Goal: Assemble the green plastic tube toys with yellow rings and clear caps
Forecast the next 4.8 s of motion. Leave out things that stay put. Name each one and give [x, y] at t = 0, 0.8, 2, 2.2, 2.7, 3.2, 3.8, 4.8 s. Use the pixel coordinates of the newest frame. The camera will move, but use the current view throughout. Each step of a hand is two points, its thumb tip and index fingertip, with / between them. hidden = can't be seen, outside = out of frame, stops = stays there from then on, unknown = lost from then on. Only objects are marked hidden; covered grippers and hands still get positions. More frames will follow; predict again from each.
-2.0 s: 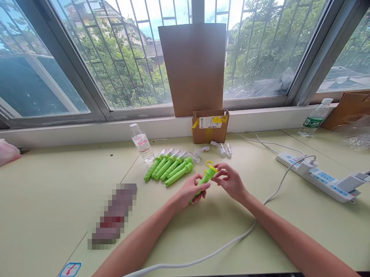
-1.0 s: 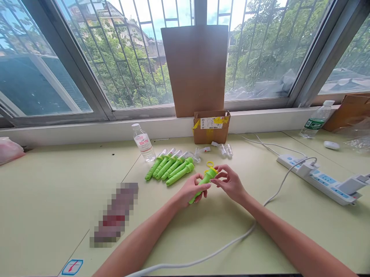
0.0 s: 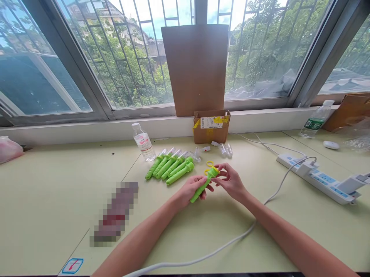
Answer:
left hand: [207, 177]/[212, 184] [213, 185]/[205, 184] [211, 181]/[209, 185] [209, 180]/[208, 185] [208, 178]/[209, 185] [213, 184]/[207, 183] [210, 178]/[209, 186] [211, 180]/[211, 187]

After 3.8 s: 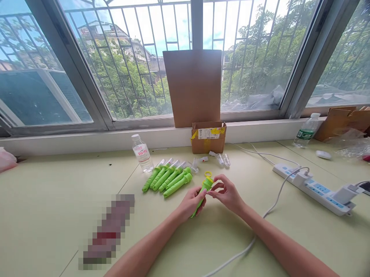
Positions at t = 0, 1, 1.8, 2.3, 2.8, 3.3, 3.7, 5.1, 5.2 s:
left hand: [208, 190]/[208, 198] [210, 192]/[209, 200] [211, 198]/[203, 193] [212, 194]/[207, 196] [210, 192]/[209, 197] [206, 188]/[207, 196] [207, 188]/[208, 195] [208, 192]/[203, 195] [208, 191]/[202, 195]

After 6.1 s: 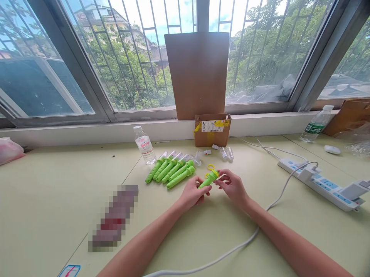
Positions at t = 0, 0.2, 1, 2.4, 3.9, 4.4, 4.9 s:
left hand: [213, 186]/[205, 186] [212, 184]/[208, 187] [210, 181]/[207, 189] [206, 184]/[203, 183] [208, 179]/[204, 186] [204, 177]/[204, 187] [206, 184]/[203, 181]

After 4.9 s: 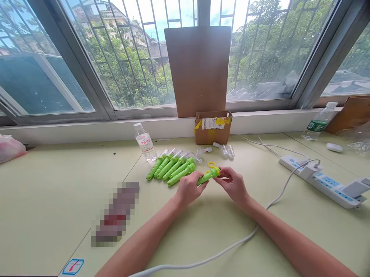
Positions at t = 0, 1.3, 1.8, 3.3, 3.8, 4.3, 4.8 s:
left hand: [206, 182]/[204, 178] [208, 177]/[209, 187] [213, 185]/[207, 186] [211, 189]/[203, 185] [213, 185]/[205, 187] [213, 185]/[204, 186] [212, 182]/[207, 188]

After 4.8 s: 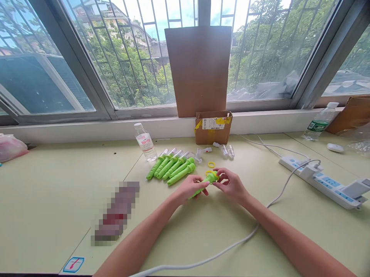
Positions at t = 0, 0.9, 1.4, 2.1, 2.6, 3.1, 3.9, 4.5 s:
green plastic tube toy with yellow ring: [205, 184] [206, 178] [206, 176] [205, 176] [205, 176] [205, 176] [205, 179] [205, 176]
left hand: [211, 182]/[207, 188] [206, 186]/[204, 178] [205, 181]/[203, 176] [204, 180]/[200, 178] [206, 179]/[201, 179] [206, 177]/[202, 182] [206, 173]/[203, 184] [208, 180]/[204, 182]

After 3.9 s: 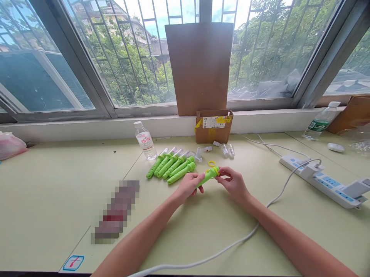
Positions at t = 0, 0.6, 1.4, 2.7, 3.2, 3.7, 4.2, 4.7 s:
left hand: [206, 172]/[203, 183] [208, 179]/[204, 181] [206, 174]/[204, 183] [208, 175]/[203, 180] [205, 172]/[204, 184] [213, 181]/[204, 180] [209, 179]/[204, 184] [209, 176]/[205, 184]

